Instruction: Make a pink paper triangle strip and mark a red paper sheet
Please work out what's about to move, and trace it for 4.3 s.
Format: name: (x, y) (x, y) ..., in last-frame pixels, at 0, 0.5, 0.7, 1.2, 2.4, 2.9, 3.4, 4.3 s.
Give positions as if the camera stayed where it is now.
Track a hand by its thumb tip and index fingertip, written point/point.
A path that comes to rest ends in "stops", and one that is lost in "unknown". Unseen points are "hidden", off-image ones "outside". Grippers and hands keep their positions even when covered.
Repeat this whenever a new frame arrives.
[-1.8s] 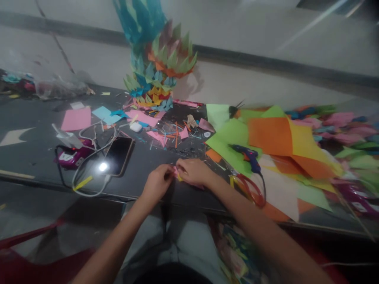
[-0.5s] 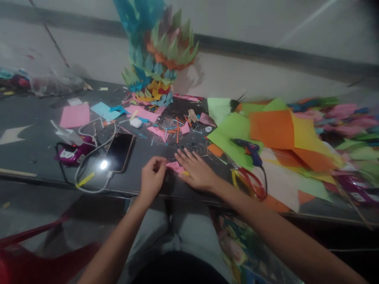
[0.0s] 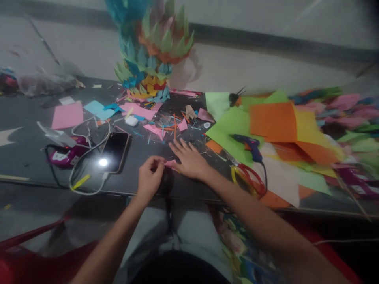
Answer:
pink paper triangle strip: (171, 164) (175, 165) (173, 163) (185, 169) (191, 173) (187, 177) (180, 164) (178, 158)
yellow glue stick: (185, 173) (185, 174) (188, 177) (196, 184) (209, 158) stops
blue hot glue gun: (251, 144) (251, 144) (251, 144) (251, 144) (251, 144) (251, 144) (251, 144) (278, 129)
left hand: (163, 163)/(165, 162) (164, 163)/(164, 162) (165, 162)/(165, 161) (169, 166)/(171, 161) (182, 174)/(182, 175) (181, 178)/(181, 176) (171, 167)/(172, 167) (169, 162)/(171, 162)
right hand: (171, 168)/(172, 147) (172, 172)/(174, 150) (171, 166)/(173, 146) (202, 181)/(193, 179) (195, 178)/(193, 179) (193, 182)/(189, 181) (231, 150)/(230, 149) (273, 141)/(281, 139)

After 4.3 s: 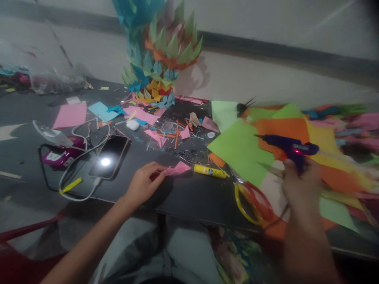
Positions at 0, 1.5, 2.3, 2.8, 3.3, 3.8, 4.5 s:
pink paper triangle strip: (175, 170) (175, 176) (174, 175) (176, 175) (176, 176) (169, 178) (167, 179)
yellow glue stick: (210, 171) (210, 171) (210, 171) (210, 171) (210, 171) (181, 175) (184, 181)
blue hot glue gun: (291, 148) (209, 169) (209, 169) (226, 164) (251, 160) (256, 165) (256, 165)
left hand: (165, 173)/(168, 173) (166, 178)/(170, 179) (166, 178)/(170, 179) (166, 176)/(169, 177) (166, 175)/(168, 174) (166, 175)/(169, 175) (158, 166)/(159, 177)
right hand: (284, 160)/(293, 158) (211, 177)/(213, 170) (212, 177)/(213, 170) (217, 172)/(229, 166) (233, 170)/(236, 164) (191, 178)/(179, 171) (181, 190)/(178, 174)

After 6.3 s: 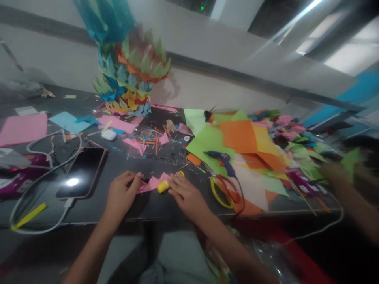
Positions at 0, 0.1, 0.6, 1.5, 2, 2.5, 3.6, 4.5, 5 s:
yellow glue stick: (169, 183) (167, 180) (170, 181) (168, 177) (165, 175) (173, 183) (169, 180) (163, 168) (171, 182)
right hand: (169, 188)/(164, 179) (165, 183)/(161, 174) (168, 188)/(163, 178) (165, 183)/(161, 170) (159, 178)/(160, 166) (170, 196)/(167, 182) (164, 190)/(165, 176) (157, 169)/(155, 158) (171, 198)/(166, 186)

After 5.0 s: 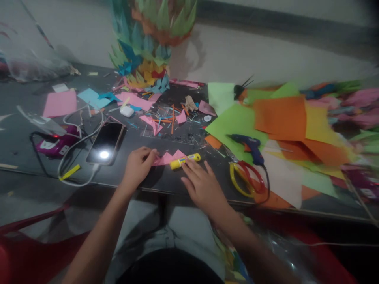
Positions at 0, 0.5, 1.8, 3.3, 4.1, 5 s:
pink paper triangle strip: (166, 159) (173, 163) (176, 159) (166, 149) (156, 150) (156, 150)
yellow glue stick: (185, 161) (187, 164) (185, 169) (196, 171) (199, 182) (199, 173)
left hand: (155, 151)/(160, 156) (169, 167)/(170, 160) (168, 163)/(167, 168) (160, 154)/(160, 158) (192, 175)/(193, 172) (192, 165)/(197, 167)
right hand: (184, 177)/(180, 165) (193, 177)/(188, 172) (197, 170)/(188, 164) (192, 173)/(188, 162) (204, 176)/(194, 168) (202, 173)/(194, 164)

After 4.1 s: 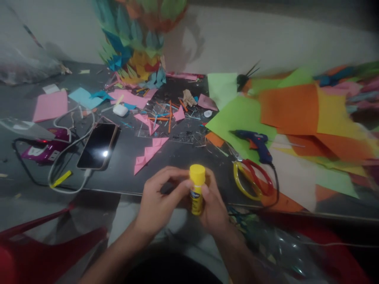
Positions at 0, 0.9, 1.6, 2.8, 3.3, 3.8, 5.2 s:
yellow glue stick: (197, 189) (197, 177) (201, 183) (209, 192) (207, 192) (210, 193) (213, 188)
left hand: (188, 182)/(190, 178) (189, 169)/(194, 171) (190, 165)/(193, 168) (195, 169)/(201, 172) (195, 173)/(198, 178) (177, 165)/(182, 173) (204, 187)/(207, 189)
right hand: (202, 182)/(191, 172) (201, 177)/(193, 166) (205, 172)/(196, 164) (214, 177)/(206, 170) (207, 188)/(208, 170) (217, 183)/(203, 177) (218, 185)/(207, 179)

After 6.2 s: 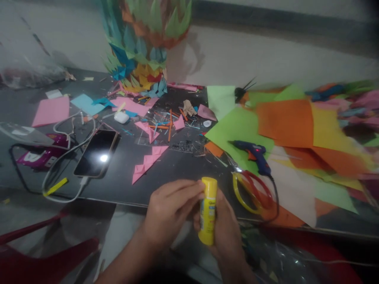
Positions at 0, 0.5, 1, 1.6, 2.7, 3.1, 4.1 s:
yellow glue stick: (208, 211) (202, 216) (200, 217) (200, 215) (197, 210) (198, 214) (199, 210)
left hand: (198, 194)/(207, 189) (189, 196)/(198, 192) (190, 192)/(198, 188) (188, 192)/(195, 189) (188, 190)/(190, 194) (185, 191)/(188, 197) (185, 191)/(190, 195)
right hand: (216, 188)/(201, 190) (210, 190)/(193, 193) (208, 190)/(194, 196) (205, 189)/(191, 198) (202, 192)/(194, 189) (203, 192)/(192, 190) (207, 195)/(195, 189)

